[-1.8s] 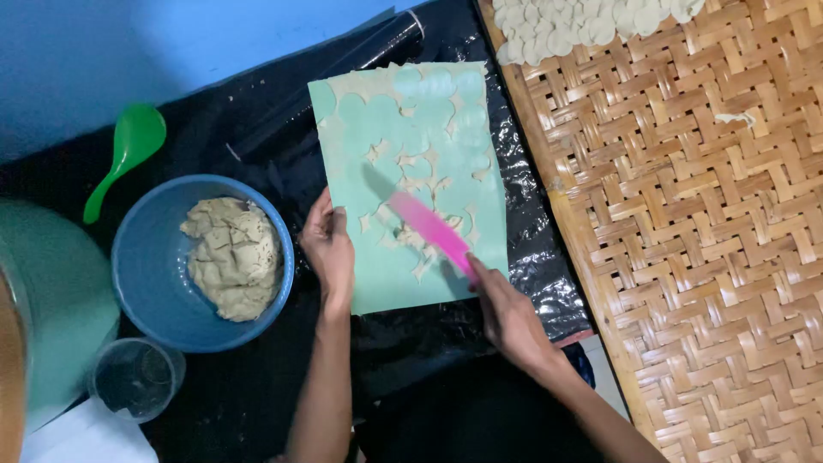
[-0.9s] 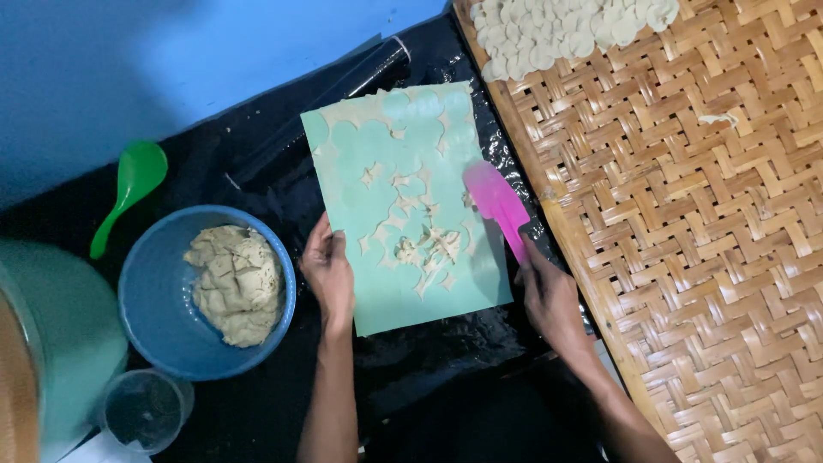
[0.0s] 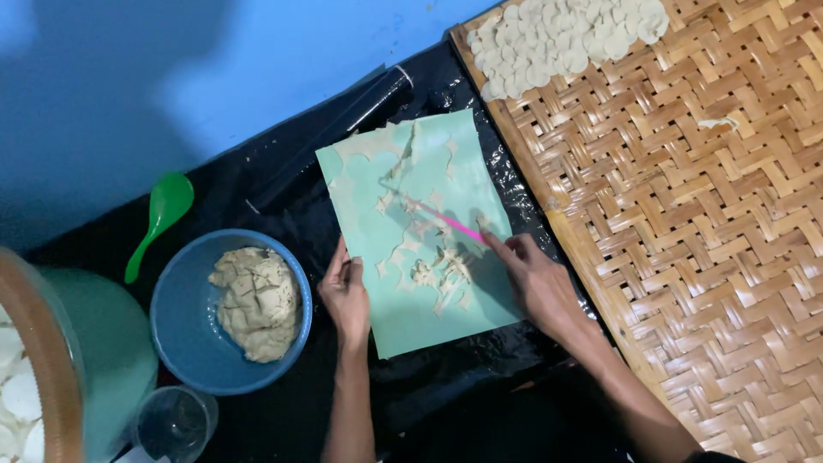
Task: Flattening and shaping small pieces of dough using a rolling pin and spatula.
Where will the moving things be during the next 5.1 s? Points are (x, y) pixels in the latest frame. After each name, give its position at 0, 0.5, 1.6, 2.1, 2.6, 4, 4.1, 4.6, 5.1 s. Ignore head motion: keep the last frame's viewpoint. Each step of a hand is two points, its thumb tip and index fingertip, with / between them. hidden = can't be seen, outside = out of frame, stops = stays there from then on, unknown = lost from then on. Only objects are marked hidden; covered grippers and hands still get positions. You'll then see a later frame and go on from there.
pink spatula: (468, 231) (482, 196) (504, 243) (445, 189) (447, 173) (441, 188) (432, 220) (524, 204) (527, 240)
mint green plastic sheet: (423, 231) (425, 231) (420, 235) (432, 247) (431, 259) (442, 249) (447, 248) (437, 240) (431, 236)
small piece of dough scraps: (440, 266) (440, 266) (440, 266) (440, 266) (440, 266) (440, 266) (438, 277) (360, 339) (360, 339)
left hand: (359, 261)/(346, 235) (359, 260)/(345, 235) (353, 260)/(342, 234) (363, 261)/(353, 234) (361, 264)/(352, 239) (386, 341)/(391, 334) (385, 339)/(393, 332) (378, 337)/(390, 328) (371, 337)/(385, 326)
right hand: (522, 276)/(486, 232) (511, 228)/(499, 196) (537, 280)/(525, 247) (480, 215)/(458, 185) (477, 196)/(456, 169) (482, 201)/(451, 180) (471, 230)/(438, 211) (566, 232)/(542, 204) (564, 269)/(542, 239)

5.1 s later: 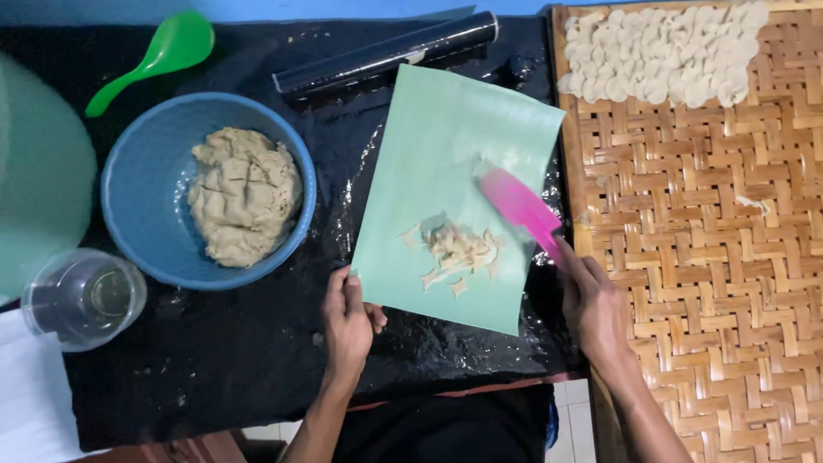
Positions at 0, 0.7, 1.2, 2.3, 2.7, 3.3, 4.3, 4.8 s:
pink spatula: (543, 234) (509, 259) (545, 275) (477, 315) (463, 301) (500, 272) (546, 245) (593, 211)
mint green plastic sheet: (457, 197) (458, 182) (458, 182) (475, 177) (477, 177) (470, 184) stops
black rolling pin: (386, 57) (386, 57) (386, 57) (386, 57) (386, 57) (374, 41) (373, 20) (381, 176)
small piece of dough scraps: (458, 250) (458, 250) (458, 250) (425, 255) (434, 238) stops
left hand: (355, 277)/(370, 272) (325, 264)/(329, 258) (315, 242)/(326, 249) (382, 275)/(388, 283) (384, 279)/(386, 287) (311, 87)/(307, 45) (372, 100)/(328, 63) (380, 266)/(352, 249)
right hand: (565, 272)/(559, 238) (534, 307)/(529, 272) (562, 320)/(563, 282) (519, 359)/(499, 316) (498, 337)/(480, 299) (523, 323)/(520, 276) (536, 287)/(557, 271) (562, 242)/(580, 218)

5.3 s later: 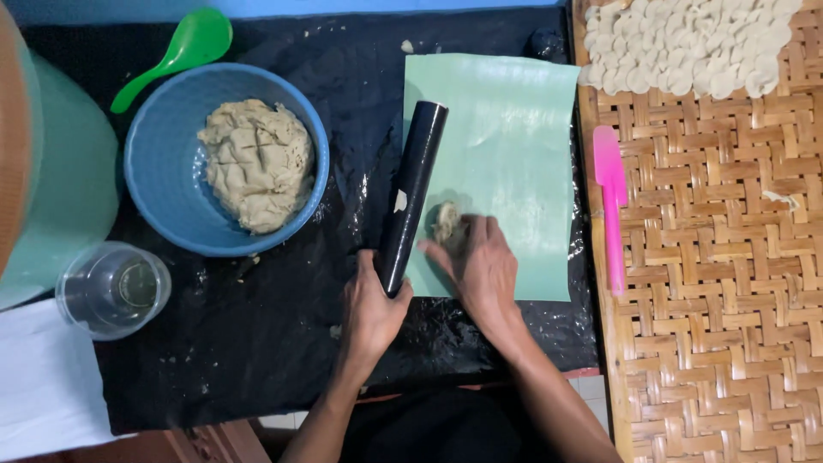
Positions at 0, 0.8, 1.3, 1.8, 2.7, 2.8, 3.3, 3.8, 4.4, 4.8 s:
black rolling pin: (411, 201) (436, 224) (423, 235) (444, 221) (427, 233) (424, 237) (428, 257) (426, 247) (435, 219) (428, 217)
small piece of dough scraps: (449, 225) (435, 242) stops
left hand: (407, 281)/(379, 258) (409, 250)/(402, 211) (417, 252)/(403, 210) (428, 194)/(400, 148) (410, 249)/(407, 210) (404, 254)/(407, 218) (409, 273)/(415, 239) (420, 261)/(411, 220) (432, 160)/(400, 109) (416, 241)/(411, 197)
right hand: (428, 244)/(468, 220) (511, 217)/(519, 195) (472, 238)/(490, 201) (480, 182)/(488, 147) (474, 243)/(487, 214) (475, 249)/(488, 225) (480, 266)/(485, 229) (467, 254)/(483, 210) (474, 160)/(487, 117) (498, 144)/(494, 145)

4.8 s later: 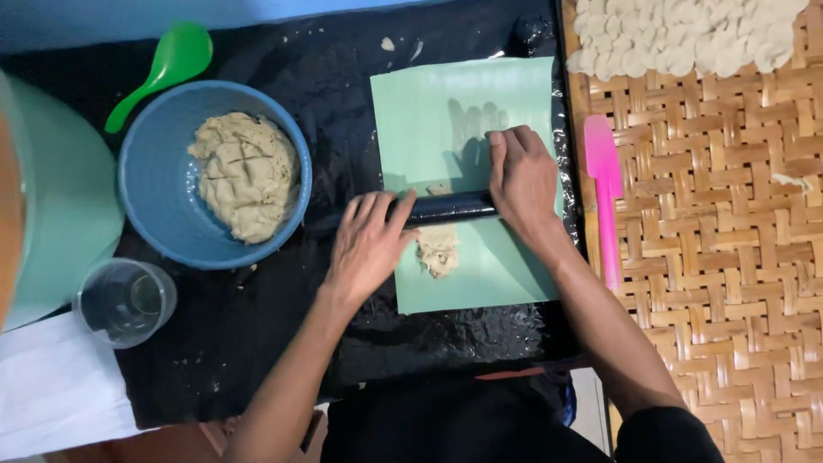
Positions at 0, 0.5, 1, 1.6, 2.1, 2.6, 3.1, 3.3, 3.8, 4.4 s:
black rolling pin: (431, 211) (429, 196) (431, 171) (444, 181) (423, 208) (429, 168) (426, 191) (434, 162) (437, 169) (423, 212)
left hand: (416, 235)/(409, 191) (416, 218)/(410, 177) (424, 160)/(394, 114) (431, 207)/(417, 170) (421, 228)/(406, 183) (430, 138)/(396, 86) (430, 183)/(396, 136) (432, 114)/(397, 69) (428, 188)/(415, 142) (423, 229)/(409, 186)
right hand: (497, 135)/(495, 136) (473, 172)/(478, 152) (465, 121)/(473, 79) (499, 106)/(499, 108) (467, 194)/(479, 149) (469, 116)/(483, 70) (462, 159)/(477, 116) (469, 95)/(483, 54) (509, 35)/(512, 23) (459, 200)/(467, 158)

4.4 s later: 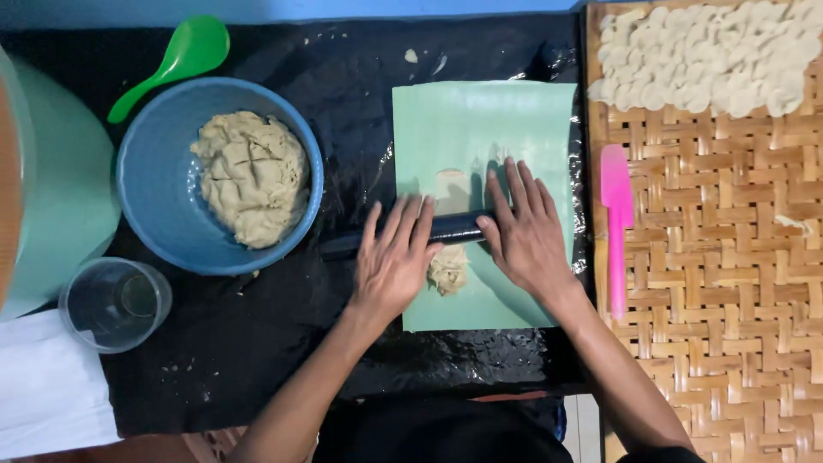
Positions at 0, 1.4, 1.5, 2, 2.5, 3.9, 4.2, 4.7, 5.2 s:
black rolling pin: (441, 230) (456, 133) (454, 143) (438, 126) (420, 154) (452, 202) (441, 230) (454, 180) (449, 171)
left hand: (440, 248)/(429, 202) (444, 158)/(437, 111) (443, 165)/(438, 124) (424, 184)/(392, 153) (408, 206)/(379, 176) (445, 166)/(415, 116) (449, 238)/(415, 186) (443, 122)/(406, 71) (439, 190)/(426, 154)
right hand: (479, 219)/(491, 176) (505, 81)/(529, 43) (507, 89)/(523, 54) (466, 165)/(464, 149) (463, 176)/(464, 167) (487, 165)/(494, 122) (481, 221)/(493, 174) (481, 138)/(488, 95) (503, 70)/(520, 41)

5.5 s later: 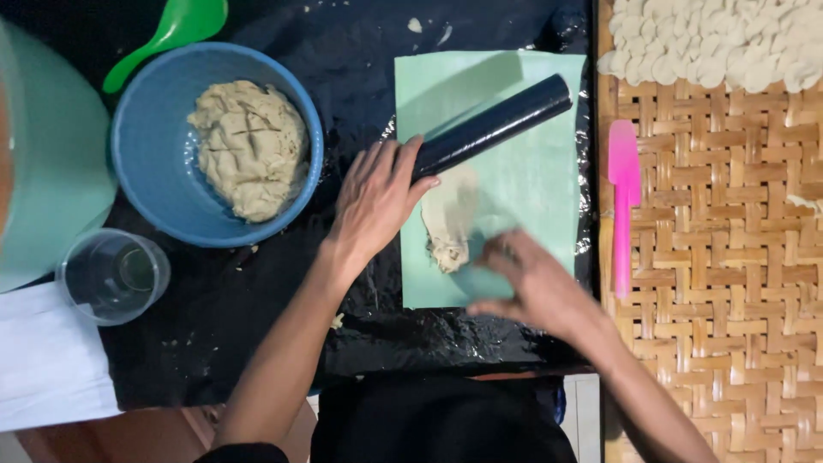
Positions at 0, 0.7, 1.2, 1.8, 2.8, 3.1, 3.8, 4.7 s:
black rolling pin: (463, 141) (429, 237) (429, 191) (427, 225) (429, 219) (442, 256) (439, 190) (431, 187)
left hand: (432, 187)/(414, 140) (425, 261)/(419, 218) (424, 162)/(391, 111) (419, 249)/(399, 202) (425, 231)/(398, 181) (417, 273)/(415, 236) (434, 180)/(406, 127) (421, 170)/(391, 119)
right hand: (476, 299)/(477, 253) (465, 248)/(474, 210) (459, 141)/(470, 97) (469, 243)/(493, 197) (471, 231)/(499, 187) (486, 272)/(502, 233) (472, 150)/(484, 104) (466, 148)/(486, 97)

